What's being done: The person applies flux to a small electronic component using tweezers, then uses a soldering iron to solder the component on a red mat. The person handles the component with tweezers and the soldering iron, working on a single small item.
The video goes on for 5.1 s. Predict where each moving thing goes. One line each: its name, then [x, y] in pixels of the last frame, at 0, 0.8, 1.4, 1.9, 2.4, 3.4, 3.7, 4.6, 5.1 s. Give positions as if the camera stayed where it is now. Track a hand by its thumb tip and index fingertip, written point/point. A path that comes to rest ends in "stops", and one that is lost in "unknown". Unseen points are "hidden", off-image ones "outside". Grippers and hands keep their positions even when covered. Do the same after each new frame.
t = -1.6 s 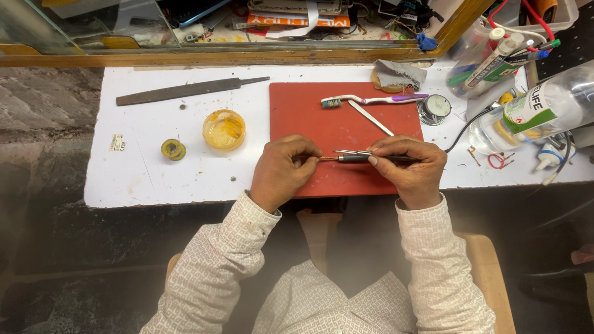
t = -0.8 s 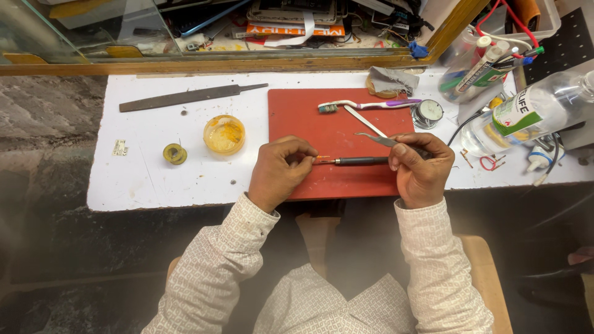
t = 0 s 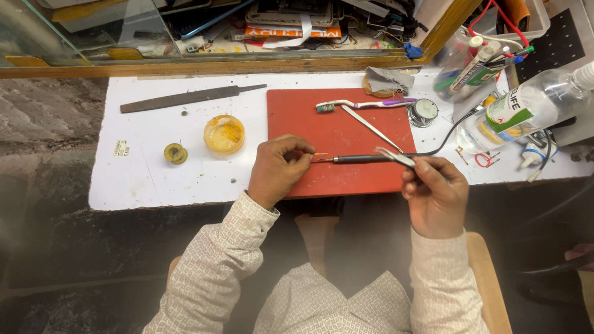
curved metal tweezers: [402, 160] [394, 216] [394, 220] [392, 220] [389, 222] [382, 224] stops
right hand: [422, 165]/[419, 163] [404, 219]/[404, 214] [400, 222]/[401, 217] [397, 222]/[397, 217] [393, 224]/[394, 220] [386, 226]/[387, 221] stops

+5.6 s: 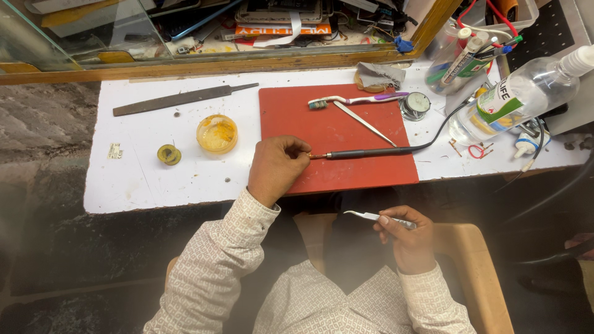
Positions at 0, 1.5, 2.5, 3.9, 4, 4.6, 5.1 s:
curved metal tweezers: [379, 218] [373, 215] [372, 218] [374, 218] [374, 218] [345, 200] [308, 183]
small gold component with wire: [310, 155] [292, 157] [282, 157] [273, 150] [273, 150] [274, 162] [275, 165]
left hand: [304, 154]/[306, 149] [285, 156]/[284, 147] [277, 161]/[270, 164] [269, 152]/[269, 153] [269, 153]/[269, 153] [268, 164]/[263, 167] [269, 163]/[264, 167]
right hand: [382, 219]/[384, 215] [377, 218]/[378, 212] [378, 222]/[380, 215] [379, 221]/[381, 215] [379, 220]/[382, 215] [348, 209]/[351, 195] [311, 187]/[311, 178]

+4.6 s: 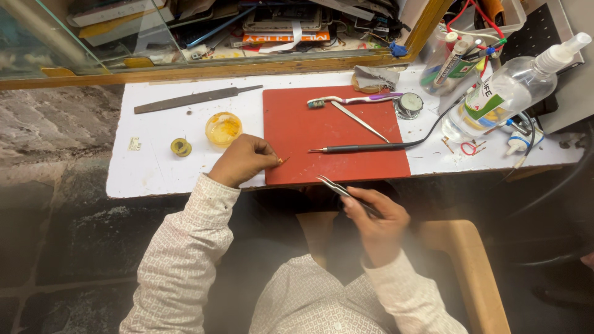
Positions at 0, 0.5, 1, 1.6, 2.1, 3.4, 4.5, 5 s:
curved metal tweezers: [345, 193] [311, 176] [310, 176] [311, 177] [332, 177] [439, 187] [409, 210] [410, 211]
small gold component with wire: [282, 161] [282, 162] [283, 163] [283, 162] [283, 162] [265, 159] [282, 110] [247, 104]
left hand: [277, 161]/[272, 165] [277, 161]/[272, 165] [277, 160]/[271, 166] [278, 160]/[272, 165] [278, 160]/[273, 164] [258, 160]/[258, 162] [274, 110]/[273, 108] [241, 101]/[238, 97]
right hand: [349, 201]/[351, 188] [314, 180]/[313, 171] [313, 179]/[311, 171] [313, 179]/[311, 171] [335, 181]/[336, 173] [436, 194]/[441, 185] [414, 217]/[417, 207] [415, 218]/[417, 208]

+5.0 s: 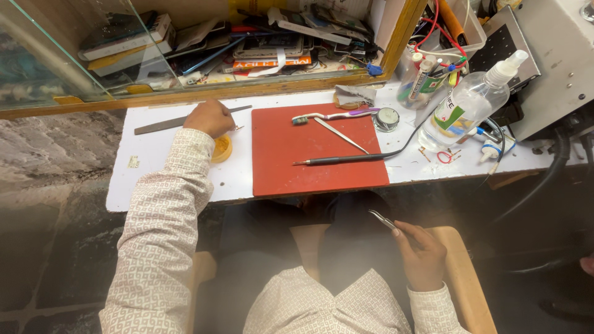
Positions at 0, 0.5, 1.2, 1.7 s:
curved metal tweezers: [390, 225] [409, 213] [365, 126] [368, 129]
left hand: [232, 126]/[230, 122] [223, 116]/[222, 118] [270, 242]/[273, 237] [272, 244]/[274, 241]
right hand: [396, 232]/[398, 222] [414, 226]/[417, 212] [370, 130]/[370, 124] [381, 157]/[376, 149]

